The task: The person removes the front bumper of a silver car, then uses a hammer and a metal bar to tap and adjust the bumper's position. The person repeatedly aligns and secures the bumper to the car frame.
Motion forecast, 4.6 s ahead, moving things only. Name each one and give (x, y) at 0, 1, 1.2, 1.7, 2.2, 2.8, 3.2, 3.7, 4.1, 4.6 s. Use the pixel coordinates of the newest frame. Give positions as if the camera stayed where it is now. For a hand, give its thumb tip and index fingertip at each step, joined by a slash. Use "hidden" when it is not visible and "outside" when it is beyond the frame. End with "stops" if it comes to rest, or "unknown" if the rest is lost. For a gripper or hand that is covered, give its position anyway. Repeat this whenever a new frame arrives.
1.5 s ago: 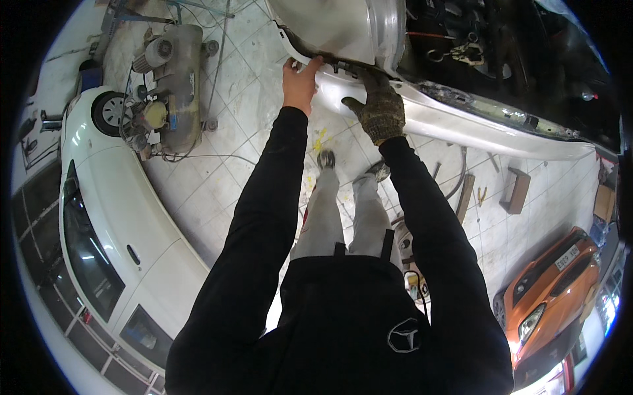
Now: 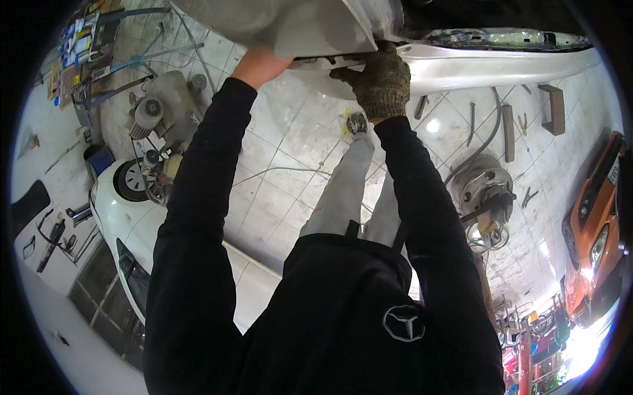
silver car bumper: (485, 69) (485, 73) (490, 65) (495, 68) (475, 71) (465, 60) (483, 65) (492, 66) (510, 74) (517, 76)
left hand: (301, 50)/(295, 34) (317, 76)/(271, 63) (313, 64)/(268, 55) (302, 53)/(263, 46) (298, 56)/(253, 48) (276, 49)/(244, 33) (294, 91)/(278, 73) (330, 71)/(314, 42) (313, 67)/(305, 43) (343, 62)/(331, 34)
right hand: (335, 72)/(350, 52) (320, 78)/(324, 50) (312, 72)/(312, 44) (324, 74)/(331, 38) (315, 69)/(313, 43) (337, 66)/(336, 37) (334, 69)/(333, 39) (421, 136)/(433, 119) (449, 198)/(455, 190) (453, 210)/(458, 203)

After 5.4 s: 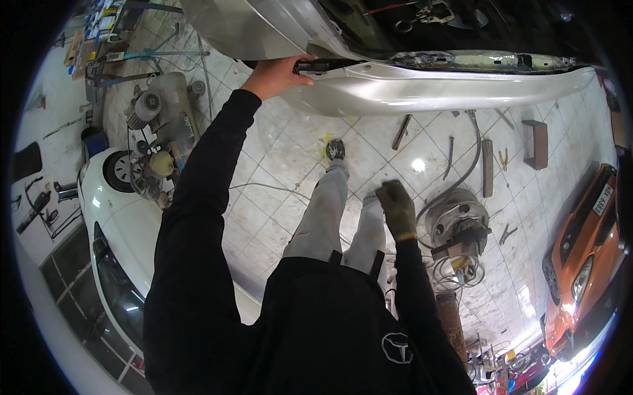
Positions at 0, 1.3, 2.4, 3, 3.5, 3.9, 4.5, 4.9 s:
silver car bumper: (475, 91) (488, 88) (440, 72) (481, 89) stops
left hand: (311, 83)/(310, 58) (349, 78)/(328, 66) (347, 61)/(326, 56) (339, 119)/(329, 107) (388, 86)/(382, 65) (376, 76)/(365, 65) (362, 70)/(354, 64) (418, 120)/(402, 109)
right hand: (380, 192)/(387, 183) (393, 82)/(403, 65) (374, 70)/(377, 50) (436, 144)/(444, 132) (460, 295)/(463, 295) (491, 253)/(489, 249) (522, 230)/(519, 226) (550, 196)/(545, 193)

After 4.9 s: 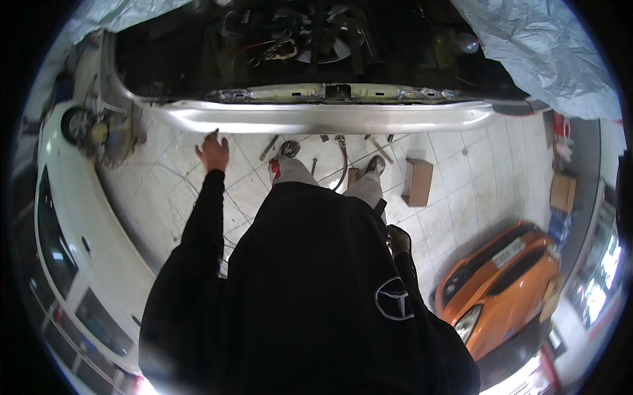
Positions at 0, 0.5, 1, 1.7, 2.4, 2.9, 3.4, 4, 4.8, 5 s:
silver car bumper: (336, 118) (336, 118) (336, 118) (336, 118) (336, 118) (355, 135) (351, 131) (340, 120) stops
left hand: (224, 138)/(216, 130) (317, 248)/(310, 249) (301, 229)/(296, 229) (272, 214)/(269, 214) (267, 165)/(280, 163) (269, 153)/(283, 145) (268, 153)/(281, 145) (283, 157)/(288, 160) (334, 236)/(324, 231) (325, 221)/(318, 218)
right hand: (389, 229)/(388, 225) (445, 178)/(451, 180) (386, 108)/(397, 77) (372, 108)/(381, 77) (406, 140)/(384, 144) (374, 132)/(358, 131) (376, 136)/(363, 131) (375, 161)/(373, 158) (431, 184)/(429, 188) (432, 185)/(429, 190)

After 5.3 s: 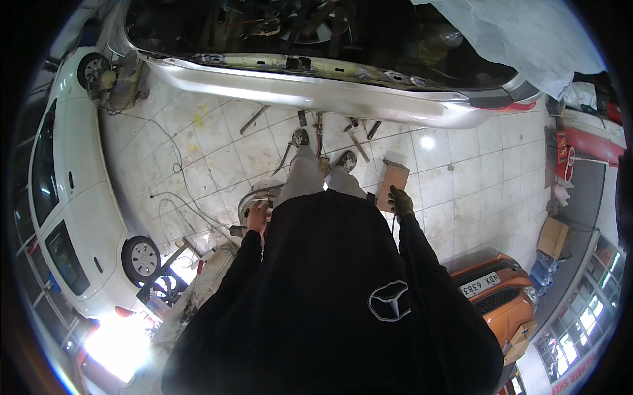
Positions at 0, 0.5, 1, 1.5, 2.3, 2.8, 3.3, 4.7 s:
left hand: (267, 202)/(262, 199) (261, 192)/(256, 187) (239, 118)/(232, 111) (265, 112)/(255, 90) (253, 132)/(245, 118) (241, 302)/(253, 262) (398, 196)/(431, 126) (373, 115)/(371, 100)
right hand: (390, 185)/(389, 190) (378, 191)/(377, 196) (356, 188)/(354, 193) (357, 187)/(356, 193) (362, 187)/(361, 192) (385, 188)/(382, 192) (409, 178)/(415, 178) (429, 144)/(429, 142)

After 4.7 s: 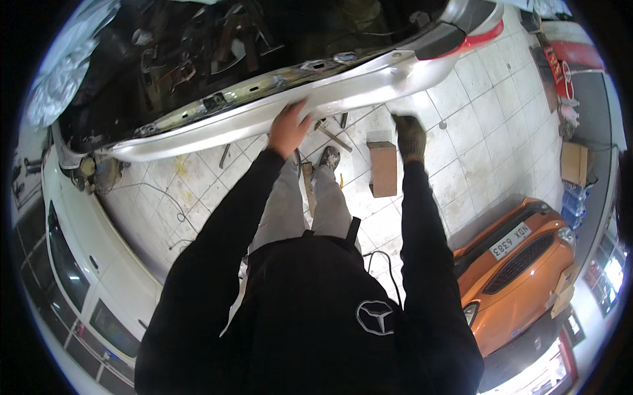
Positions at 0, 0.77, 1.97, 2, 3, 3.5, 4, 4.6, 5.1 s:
left hand: (312, 118)/(306, 101) (227, 221)/(227, 216) (258, 245)/(264, 242) (262, 246)/(268, 243) (199, 217)/(203, 213) (225, 215)/(227, 211) (227, 205)/(228, 200) (193, 189)/(194, 186) (259, 171)/(258, 168)
right hand: (395, 122)/(395, 119) (346, 166)/(343, 166) (323, 144)/(328, 140) (323, 144)/(328, 141) (299, 208)/(304, 206) (338, 244)/(339, 245) (331, 261)/(328, 265) (264, 275)/(263, 276) (297, 229)/(297, 229)

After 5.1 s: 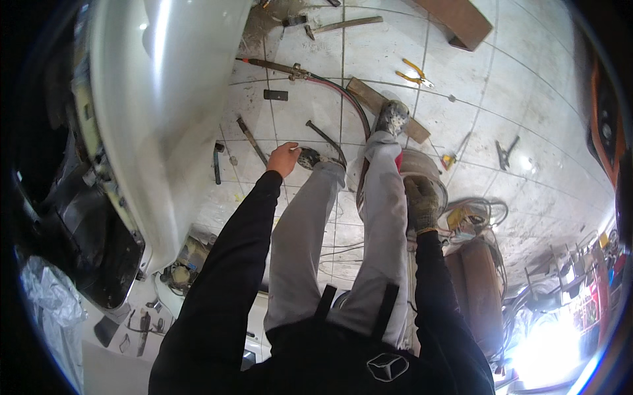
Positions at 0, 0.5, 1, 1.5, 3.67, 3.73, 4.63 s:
flat metal bar: (252, 140) (252, 140) (254, 146) (314, 148) (149, 276) (148, 276) (133, 266)
pick-headed body hammer: hidden hidden hidden hidden (236, 281) (234, 282) (169, 272)
left hand: (299, 147)/(296, 144) (331, 149)/(327, 151) (256, 149)/(251, 151) (314, 165)/(320, 158) (238, 290)/(240, 280) (237, 290)/(239, 281) (170, 276)/(167, 270)
right hand: (407, 183)/(407, 181) (371, 161)/(369, 160) (373, 128)/(373, 127) (329, 133)/(320, 151) (160, 317)/(167, 308) (158, 316)/(166, 306) (140, 314)/(151, 303)

